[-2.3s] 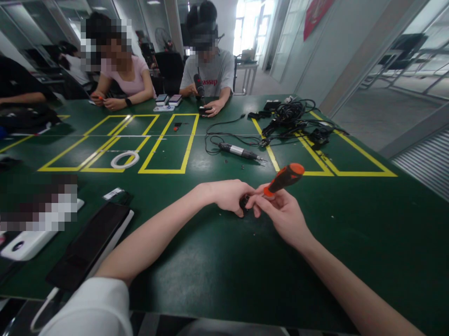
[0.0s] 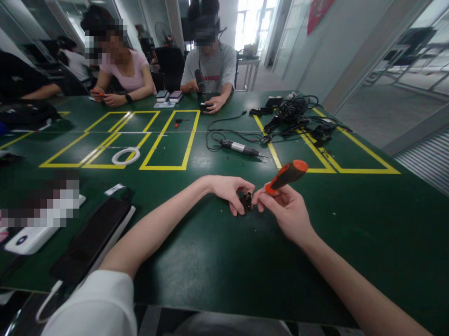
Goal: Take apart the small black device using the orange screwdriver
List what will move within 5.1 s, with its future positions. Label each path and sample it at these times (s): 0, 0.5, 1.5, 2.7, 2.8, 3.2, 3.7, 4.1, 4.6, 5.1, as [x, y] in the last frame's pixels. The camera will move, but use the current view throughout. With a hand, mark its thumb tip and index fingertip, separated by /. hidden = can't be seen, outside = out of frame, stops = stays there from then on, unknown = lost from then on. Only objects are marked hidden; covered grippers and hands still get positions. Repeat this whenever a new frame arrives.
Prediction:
left hand: [244, 219]/[247, 203] [243, 219]/[249, 204] [244, 219]/[250, 203] [242, 198]/[252, 198] [243, 198]/[254, 199] [249, 198]/[254, 195] [244, 200]/[261, 190] [244, 197]/[256, 202] [251, 197]/[257, 202] [254, 188]/[257, 204]

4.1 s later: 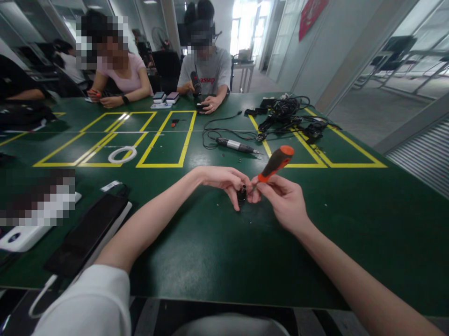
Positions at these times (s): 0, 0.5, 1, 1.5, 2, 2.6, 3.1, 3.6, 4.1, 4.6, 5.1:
left hand: [240, 191]/[251, 195] [246, 191]/[252, 195] [250, 182]/[252, 198] [245, 191]/[250, 193] [246, 190]/[249, 200] [244, 192]/[249, 202] [244, 186]/[247, 200] [242, 190]/[249, 201] stops

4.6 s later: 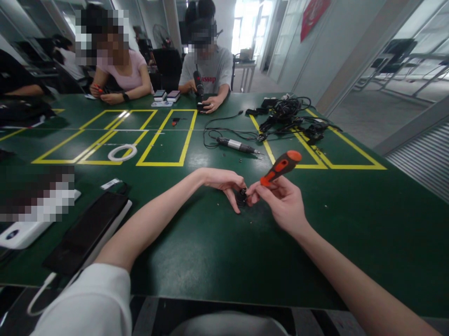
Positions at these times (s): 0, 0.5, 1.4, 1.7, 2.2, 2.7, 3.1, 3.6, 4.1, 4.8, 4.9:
left hand: [243, 191]/[246, 201] [241, 191]/[247, 200] [247, 186]/[249, 200] [252, 187]/[252, 201] [253, 186]/[253, 202] [251, 188]/[253, 202] [249, 191]/[251, 202] [248, 192]/[250, 202] [250, 194]/[250, 203] [255, 180]/[255, 201] [255, 178]/[255, 200]

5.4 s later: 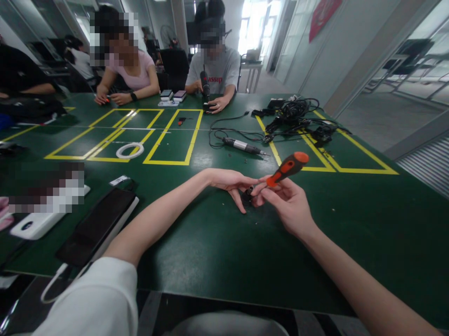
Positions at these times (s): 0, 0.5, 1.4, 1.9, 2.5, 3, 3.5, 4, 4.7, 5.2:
orange and black screwdriver: [276, 177] [275, 176] [276, 170] [278, 169] [281, 174] [280, 173] [266, 164] [256, 178] stops
small black cylindrical device: [248, 195] [248, 195] [248, 196] [248, 195] [249, 195] [248, 195] [249, 194] [256, 193] [259, 193] [285, 172]
left hand: [262, 182]/[258, 201] [262, 184]/[259, 200] [263, 186]/[255, 202] [261, 184]/[258, 201] [261, 186]/[258, 203] [263, 186]/[259, 202] [263, 187]/[255, 205] [251, 171]/[248, 175] [235, 169]/[229, 173] [235, 169]/[229, 173]
right hand: [260, 188]/[258, 186] [261, 189]/[255, 181] [264, 186]/[259, 184] [267, 185]/[261, 178] [264, 186]/[263, 186] [262, 185]/[260, 188] [268, 176]/[266, 176] [254, 198]/[247, 184] [254, 198]/[251, 192] [288, 164]/[283, 172]

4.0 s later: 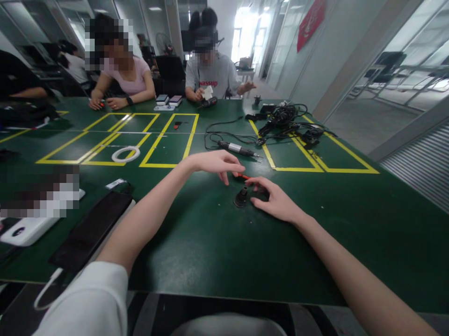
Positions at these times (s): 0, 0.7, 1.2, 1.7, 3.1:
small black cylindrical device: [250, 193] [253, 193] [276, 173] [283, 167] [400, 189]
left hand: [245, 173]/[242, 176] [230, 171]/[224, 175] stops
right hand: [248, 199]/[242, 185] [249, 198]/[245, 193] [279, 166]/[275, 173] [272, 170]/[278, 164] [306, 174]/[302, 173]

